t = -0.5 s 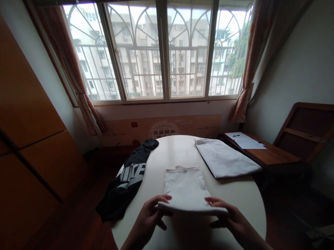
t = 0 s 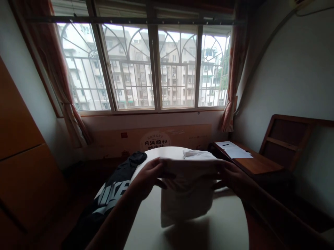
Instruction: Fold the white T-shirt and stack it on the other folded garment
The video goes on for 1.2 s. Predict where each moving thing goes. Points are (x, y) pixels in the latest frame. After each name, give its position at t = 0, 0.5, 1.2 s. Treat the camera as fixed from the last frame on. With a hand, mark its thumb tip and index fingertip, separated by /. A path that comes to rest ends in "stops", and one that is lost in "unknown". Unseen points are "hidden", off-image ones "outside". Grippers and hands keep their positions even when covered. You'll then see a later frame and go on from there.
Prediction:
folded white T-shirt: (188, 190) (202, 138) (206, 161)
left hand: (169, 161)/(169, 163) (192, 127)/(190, 127) (201, 174)/(205, 173)
right hand: (215, 164)/(206, 164) (216, 127)/(215, 125) (228, 167)/(224, 167)

